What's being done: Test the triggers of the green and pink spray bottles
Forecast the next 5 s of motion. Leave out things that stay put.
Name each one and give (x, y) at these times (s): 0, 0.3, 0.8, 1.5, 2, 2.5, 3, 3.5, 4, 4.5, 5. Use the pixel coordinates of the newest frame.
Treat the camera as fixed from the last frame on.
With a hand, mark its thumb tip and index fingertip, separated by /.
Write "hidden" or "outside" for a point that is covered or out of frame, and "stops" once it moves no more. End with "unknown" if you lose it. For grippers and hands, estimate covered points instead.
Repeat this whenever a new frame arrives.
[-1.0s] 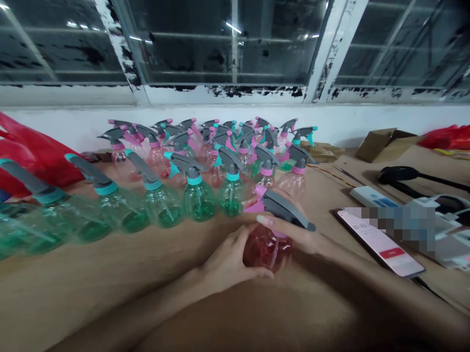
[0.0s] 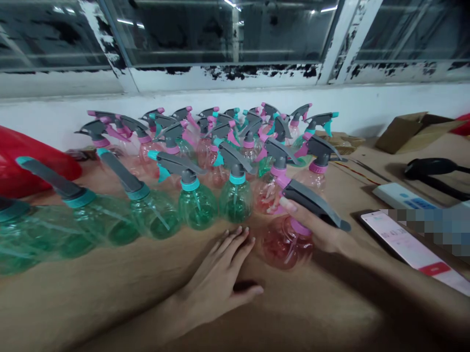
right hand: (281, 205)/(270, 209) (280, 208)/(262, 203) (277, 211)/(263, 203) (275, 211)/(267, 204) (276, 211)/(265, 204) (280, 210)/(265, 204) (280, 211)/(268, 200) (277, 213)/(265, 200) (278, 214)/(265, 196) (278, 211)/(269, 210) (280, 212)/(269, 202)

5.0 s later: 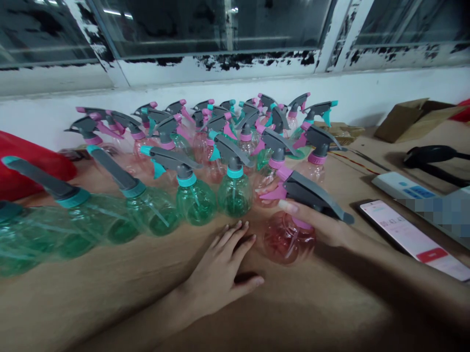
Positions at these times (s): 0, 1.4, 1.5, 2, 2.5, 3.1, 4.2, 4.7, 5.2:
right hand: (278, 204)/(266, 194) (281, 203)/(281, 211) (283, 202)/(282, 211) (278, 206)/(268, 199) (276, 208)/(266, 199) (275, 207)/(265, 195) (276, 207)/(266, 198) (277, 208)/(266, 201) (277, 201)/(275, 208)

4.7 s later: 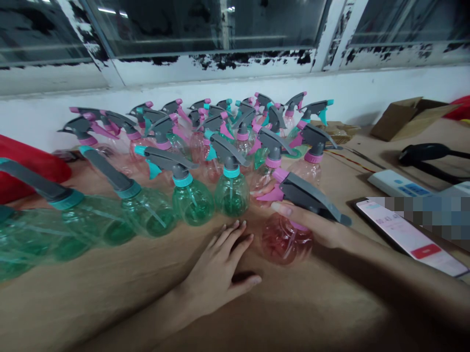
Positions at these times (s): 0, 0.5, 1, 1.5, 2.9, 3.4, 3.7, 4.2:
pink spray bottle: (290, 230) (293, 232) (300, 228) (356, 227) (346, 169) stops
green spray bottle: (231, 183) (231, 183) (231, 183) (231, 183) (231, 183) (231, 184) (241, 201) (291, 256)
left hand: (258, 279)/(251, 237) (258, 278)/(252, 237) (255, 272)/(253, 236) (261, 264)/(261, 235) (231, 207)/(207, 183) (242, 202)/(213, 186) (251, 226)/(218, 205) (304, 298)/(253, 244)
right hand: (272, 207)/(262, 201) (272, 201)/(271, 207) (276, 238)/(271, 214) (339, 233)/(333, 218) (364, 171)/(367, 155) (401, 210)/(400, 188) (314, 247)/(314, 222) (278, 261)/(278, 221)

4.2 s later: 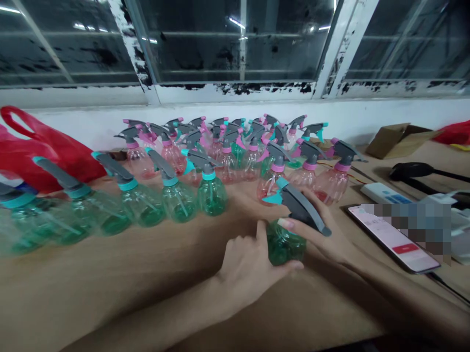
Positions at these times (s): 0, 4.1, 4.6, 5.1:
green spray bottle: (289, 230) (298, 209) stops
left hand: (298, 267)/(260, 229) (264, 255)/(262, 226) stops
right hand: (279, 223)/(280, 202) (288, 191)/(285, 194) (286, 194)/(276, 185) (285, 193)/(278, 184)

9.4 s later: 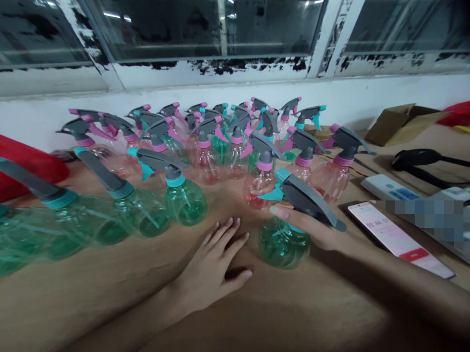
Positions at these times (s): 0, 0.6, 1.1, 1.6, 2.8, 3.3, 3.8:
right hand: (271, 212)/(258, 197) (273, 209)/(266, 204) (275, 213)/(257, 199) (272, 214)/(260, 197) unknown

